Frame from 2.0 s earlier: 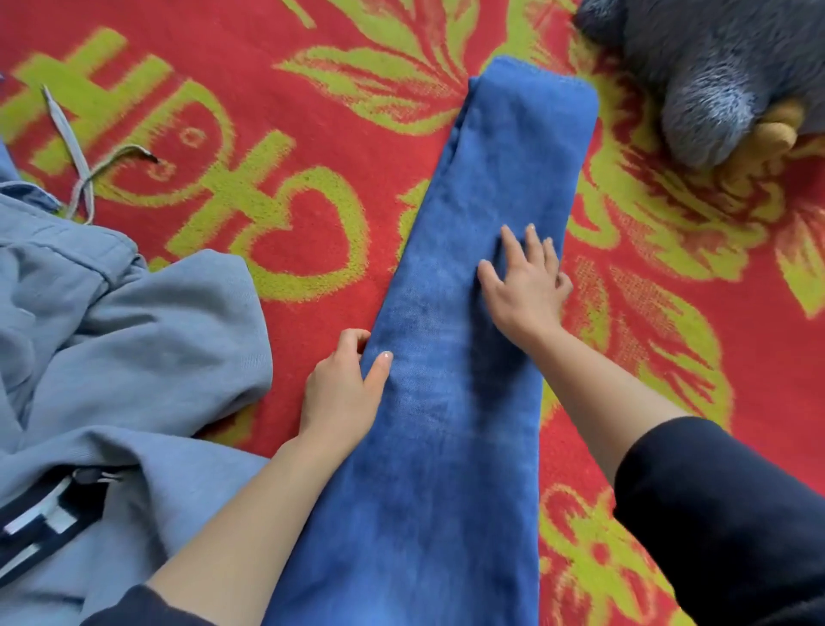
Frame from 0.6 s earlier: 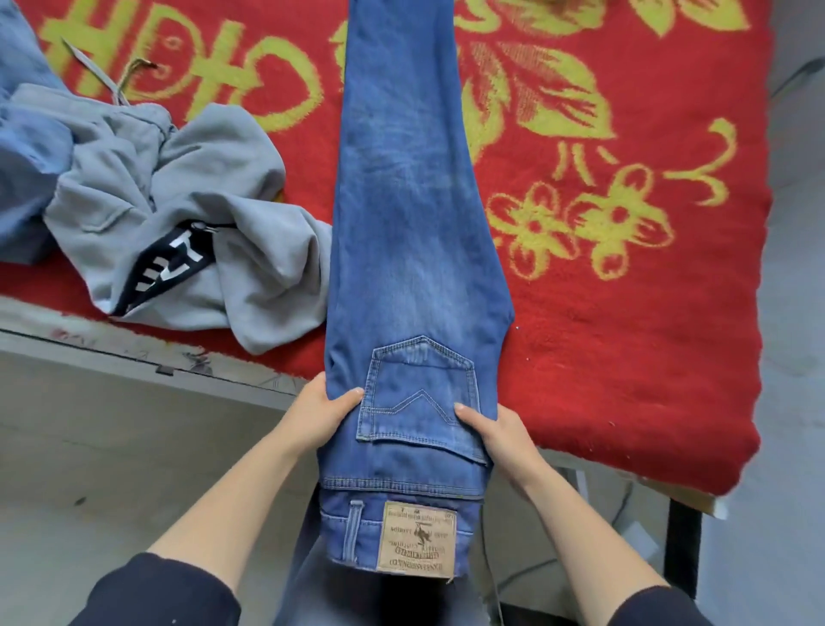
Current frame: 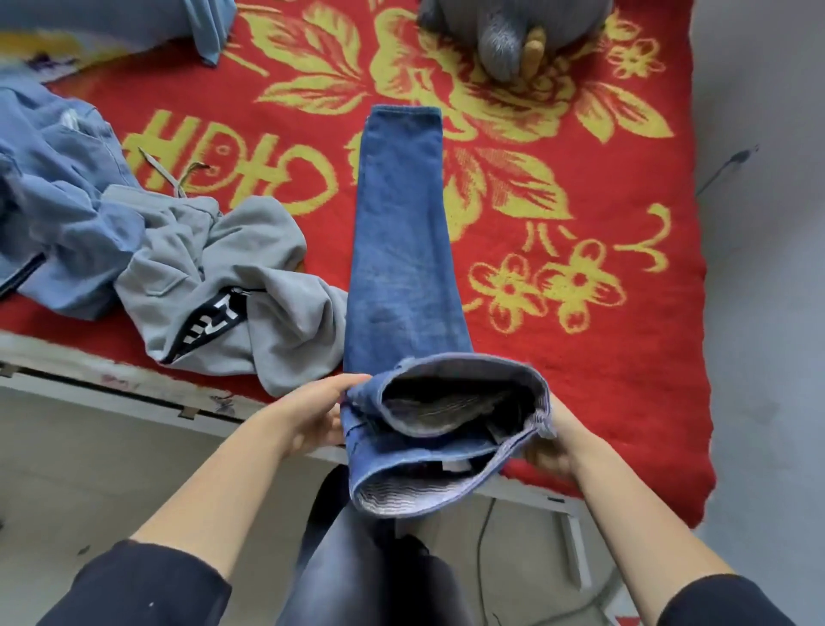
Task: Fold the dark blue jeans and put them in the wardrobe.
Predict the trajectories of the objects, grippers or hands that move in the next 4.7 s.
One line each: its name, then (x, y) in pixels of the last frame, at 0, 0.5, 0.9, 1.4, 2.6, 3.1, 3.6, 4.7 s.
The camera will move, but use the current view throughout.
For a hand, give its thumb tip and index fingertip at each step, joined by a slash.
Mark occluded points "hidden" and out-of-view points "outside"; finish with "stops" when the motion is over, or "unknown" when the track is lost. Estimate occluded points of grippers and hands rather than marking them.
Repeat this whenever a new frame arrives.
dark blue jeans: (415, 342) (413, 249) (411, 219) (409, 216) (415, 217) (427, 297) (426, 277) (427, 289)
left hand: (373, 387)/(379, 383) (349, 204)/(362, 206) (343, 125)/(369, 147) (394, 187)/(387, 165) (408, 294)/(384, 298) (414, 316)/(401, 329) (410, 217)/(391, 222) (417, 223)/(401, 220)
right hand: (494, 382)/(490, 405) (467, 200)/(448, 219) (460, 144)/(441, 159) (427, 198)/(431, 187) (452, 284)/(470, 282) (467, 319)/(463, 327) (457, 225)/(475, 228) (430, 235)/(432, 213)

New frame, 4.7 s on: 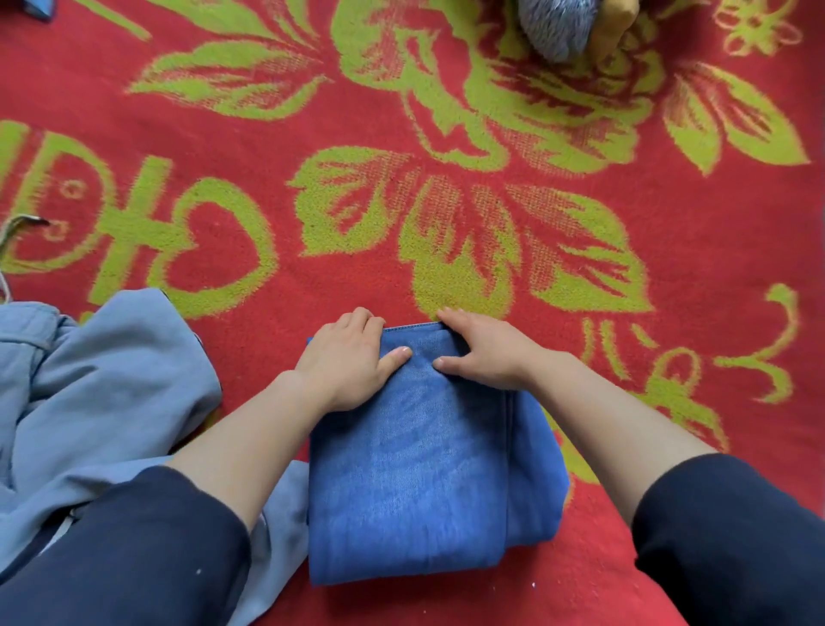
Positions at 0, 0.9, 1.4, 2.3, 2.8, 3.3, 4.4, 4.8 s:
dark blue jeans: (425, 452) outside hidden hidden hidden outside outside outside
left hand: (410, 346)/(385, 321) (375, 616)/(341, 544) unknown
right hand: (431, 361)/(434, 307) (451, 588)/(424, 534) outside unknown

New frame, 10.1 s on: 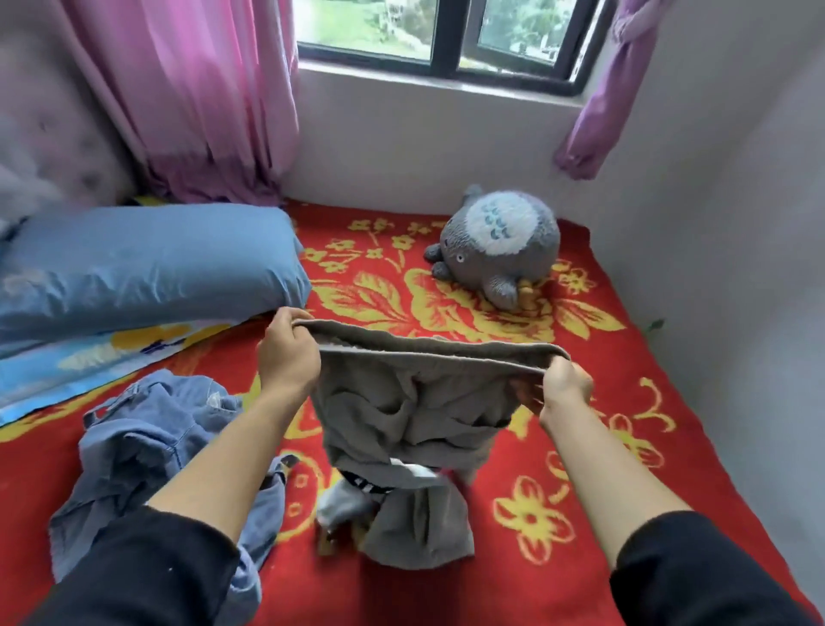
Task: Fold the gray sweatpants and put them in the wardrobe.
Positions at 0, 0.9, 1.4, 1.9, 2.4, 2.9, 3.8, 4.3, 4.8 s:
gray sweatpants: (410, 432) (503, 326) (493, 132) (507, 201) (448, 416) (415, 469) (419, 483) stops
left hand: (291, 332)/(312, 318) (454, 172)/(465, 210) unknown
right hand: (547, 362)/(538, 350) (668, 208)/(637, 217) outside (672, 133)/(678, 143) (580, 501)/(566, 484) outside (505, 429)/(512, 437) (530, 460)/(533, 460) (483, 432)/(488, 436)

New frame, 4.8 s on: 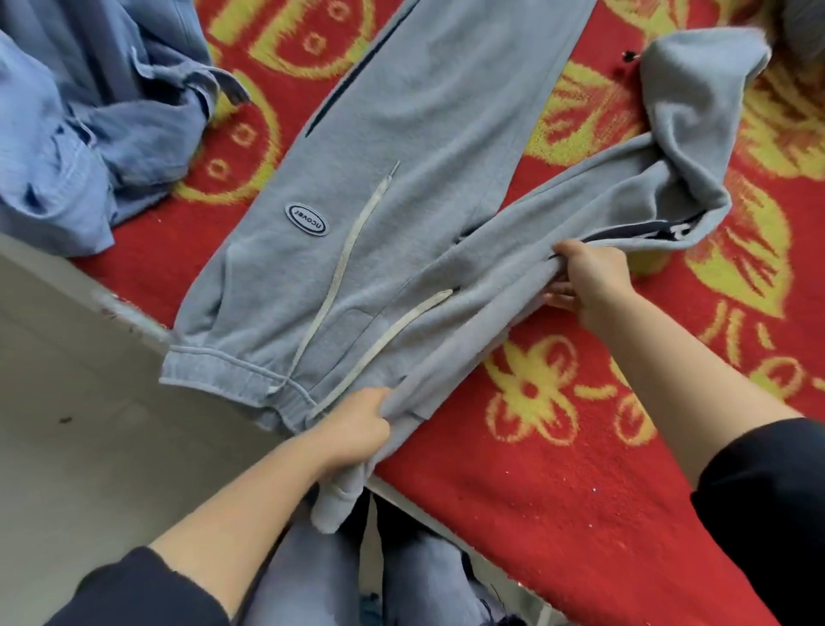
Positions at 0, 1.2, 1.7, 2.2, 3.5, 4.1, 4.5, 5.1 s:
gray sweatpants: (425, 258) (371, 214) (404, 188) (426, 158) (375, 179) (335, 232) (305, 312) (335, 202)
left hand: (370, 424)/(401, 414) (156, 326)/(155, 296) (342, 174)/(332, 123) (383, 142)/(379, 142) (275, 215)/(261, 177) (165, 334)/(173, 336) (58, 506)/(82, 498) (221, 183)/(229, 189)
right hand: (554, 244)/(558, 256) (355, 226)/(354, 213) (543, 140)/(584, 154) (626, 68)/(633, 86) (363, 250)/(391, 211) (258, 386)/(263, 384) (216, 526)/(236, 526) (402, 312)/(384, 285)

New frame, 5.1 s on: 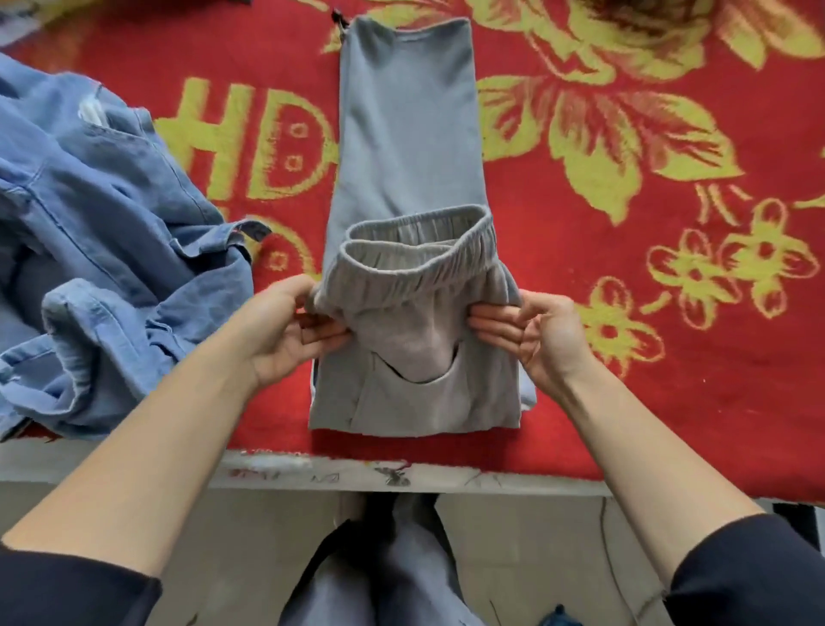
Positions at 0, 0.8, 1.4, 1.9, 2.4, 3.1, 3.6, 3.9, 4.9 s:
gray sweatpants: (412, 265) (420, 143) (417, 162) (416, 151) (434, 332) (439, 294) (432, 311) (431, 319) outside
left hand: (327, 297)/(337, 297) outside (384, 296)/(388, 257) (376, 265)/(392, 244) (391, 439)/(367, 440) (399, 215)/(393, 218) (428, 226)/(413, 202) (416, 251)/(411, 218) outside
right hand: (512, 317)/(487, 304) (473, 49)/(474, 45) (452, 302)/(449, 249) (467, 243)/(470, 259) (477, 405)/(490, 418) (496, 222)/(511, 233) (451, 248)/(450, 214) (451, 268)/(448, 235) outside

